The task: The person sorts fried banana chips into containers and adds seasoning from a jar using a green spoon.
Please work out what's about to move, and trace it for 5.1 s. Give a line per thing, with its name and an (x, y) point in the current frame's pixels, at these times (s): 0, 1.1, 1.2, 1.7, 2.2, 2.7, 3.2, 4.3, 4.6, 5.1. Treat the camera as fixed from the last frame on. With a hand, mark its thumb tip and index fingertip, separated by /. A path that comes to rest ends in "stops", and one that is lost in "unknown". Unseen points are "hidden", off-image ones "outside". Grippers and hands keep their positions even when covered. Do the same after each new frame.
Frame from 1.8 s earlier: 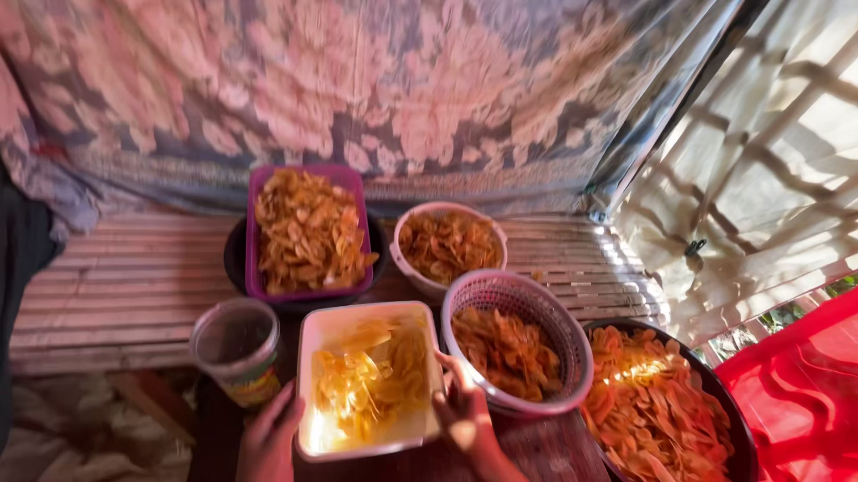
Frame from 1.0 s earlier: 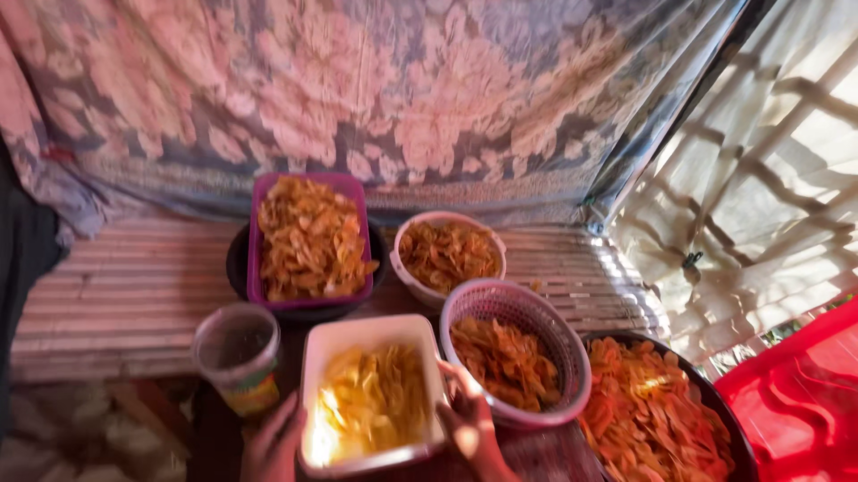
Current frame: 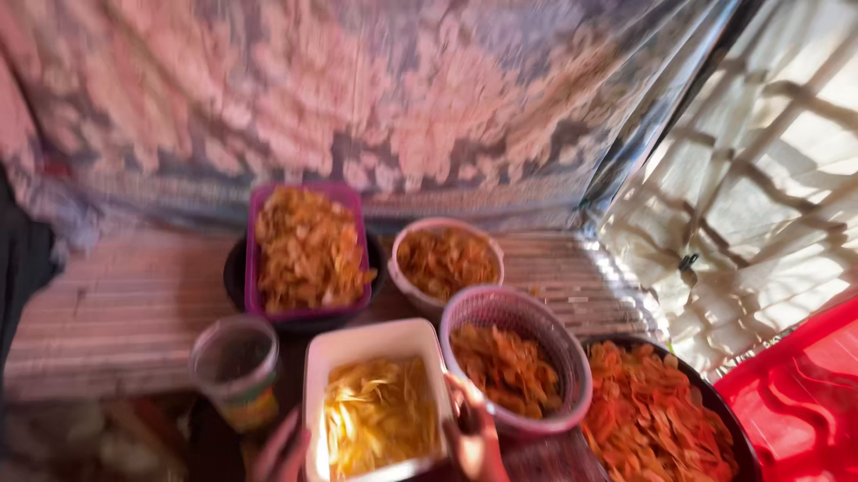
left hand: (309, 436)/(304, 411) (291, 411)/(293, 392) (292, 416)/(295, 396) (294, 432)/(293, 408) (301, 416)/(302, 396) (296, 415)/(299, 396) (297, 417)/(299, 397) (301, 417)/(304, 395) (300, 420)/(304, 403) (296, 419)/(300, 401)
right hand: (444, 421)/(449, 372) (439, 436)/(442, 390) (439, 420)/(439, 375) (442, 429)/(444, 381) (444, 416)/(450, 374) (445, 424)/(449, 379) (445, 428)/(449, 384) (441, 421)/(445, 379) (434, 423)/(433, 383) (435, 417)/(439, 379)

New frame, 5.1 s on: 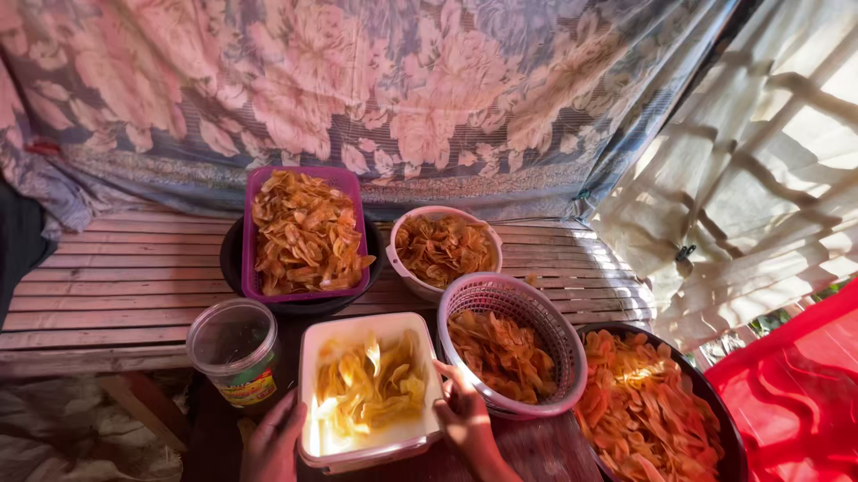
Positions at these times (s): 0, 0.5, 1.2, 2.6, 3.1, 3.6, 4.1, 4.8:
right hand: (435, 405)/(439, 367) (437, 405)/(438, 365) (446, 405)/(450, 367) (448, 406)/(450, 370) (447, 406)/(453, 372) (447, 419)/(452, 377) (451, 412)/(452, 370) (440, 410)/(447, 371)

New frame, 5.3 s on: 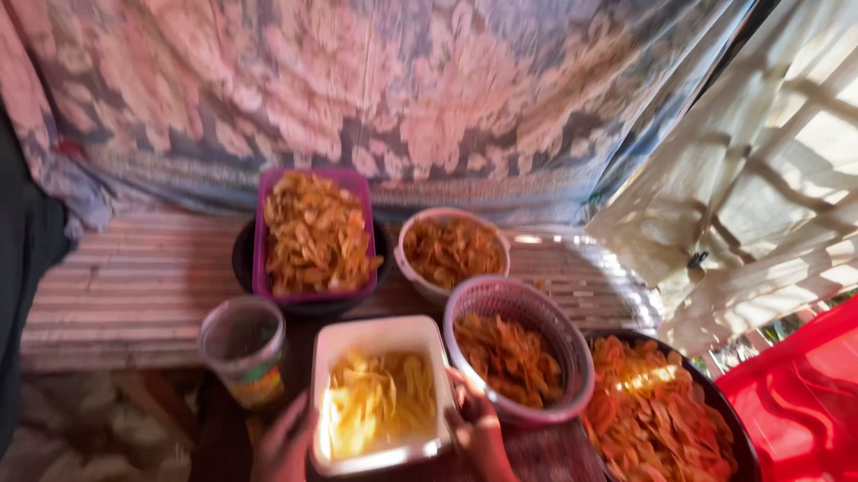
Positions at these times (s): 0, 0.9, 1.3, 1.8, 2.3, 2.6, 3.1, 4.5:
white square tub of banana chips: (379, 394) (379, 394) (377, 401) (378, 406) (376, 394) (380, 404) (377, 412) (374, 386)

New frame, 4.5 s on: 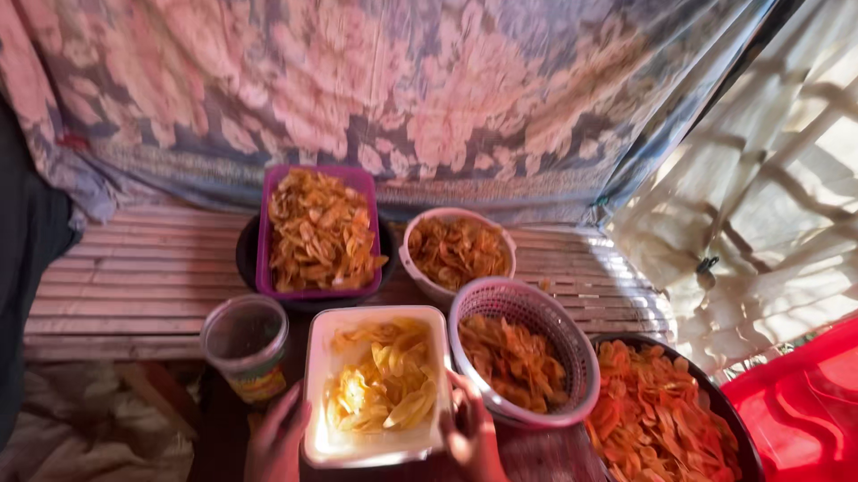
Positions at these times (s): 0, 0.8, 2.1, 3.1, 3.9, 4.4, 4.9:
white square tub of banana chips: (377, 386) (374, 392) (381, 396) (378, 419) (376, 411) (372, 405) (371, 401)
right hand: (447, 427)/(452, 391) (442, 421)/(445, 380) (449, 423)/(454, 381) (453, 450)/(450, 409) (456, 447)/(458, 407) (450, 441)/(451, 405) (449, 441)/(450, 403)

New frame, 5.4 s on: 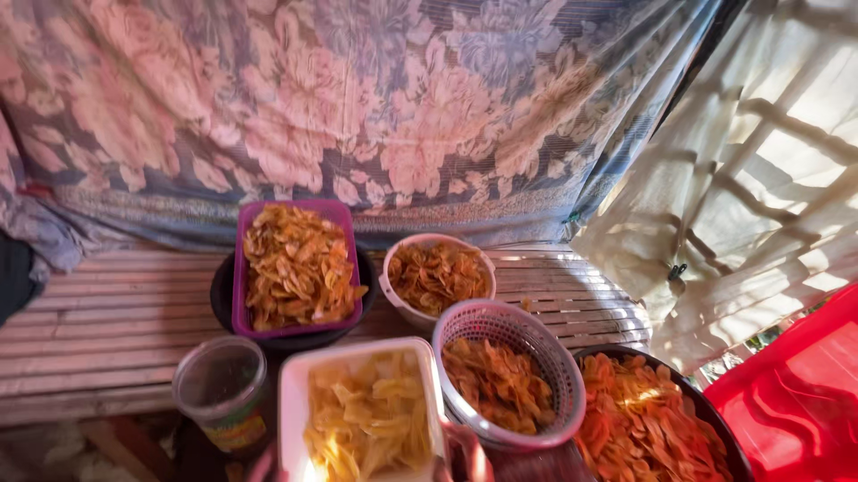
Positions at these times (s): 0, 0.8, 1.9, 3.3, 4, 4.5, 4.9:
right hand: (427, 422)/(429, 381) (440, 433)/(444, 397) (434, 437)/(435, 399) (441, 444)/(449, 410) (446, 445)/(443, 399) (438, 439)/(442, 397) (433, 436)/(437, 392)

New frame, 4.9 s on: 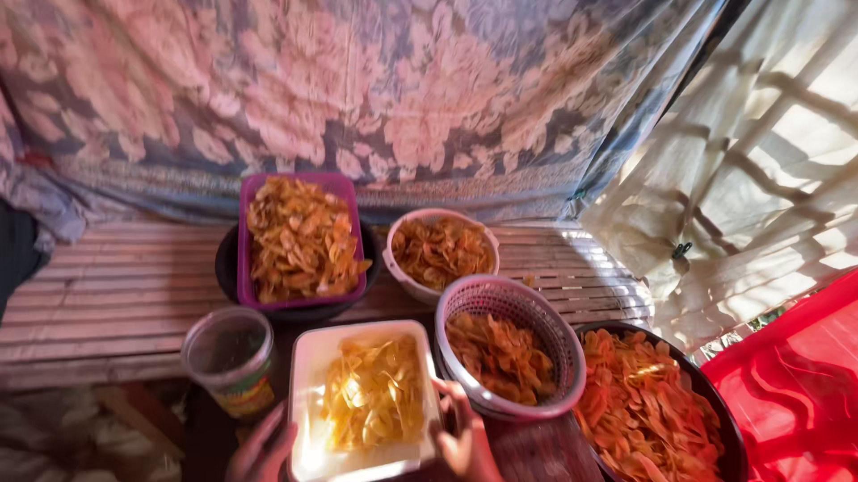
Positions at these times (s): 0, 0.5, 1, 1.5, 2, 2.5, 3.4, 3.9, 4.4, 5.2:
white square tub of banana chips: (362, 402) (363, 406) (361, 396) (363, 393) (359, 385) (357, 382) (364, 391) (359, 393) (366, 388) (365, 385)
left hand: (291, 425)/(293, 400) (289, 427)/(287, 402) (289, 433)/(287, 406) (289, 414)/(294, 390) (291, 423)/(290, 395) (289, 400)/(293, 382) (292, 399)/(294, 379) (286, 402)/(289, 381) (297, 397)/(296, 374) (295, 415)/(293, 391)
right hand: (436, 427)/(439, 384) (432, 428)/(432, 388) (432, 422)/(434, 383) (429, 414)/(433, 375) (430, 400)/(428, 362) (422, 403)/(427, 361) (430, 417)/(437, 379) (438, 425)/(436, 382) (439, 416)/(442, 377) (435, 415)/(443, 376)

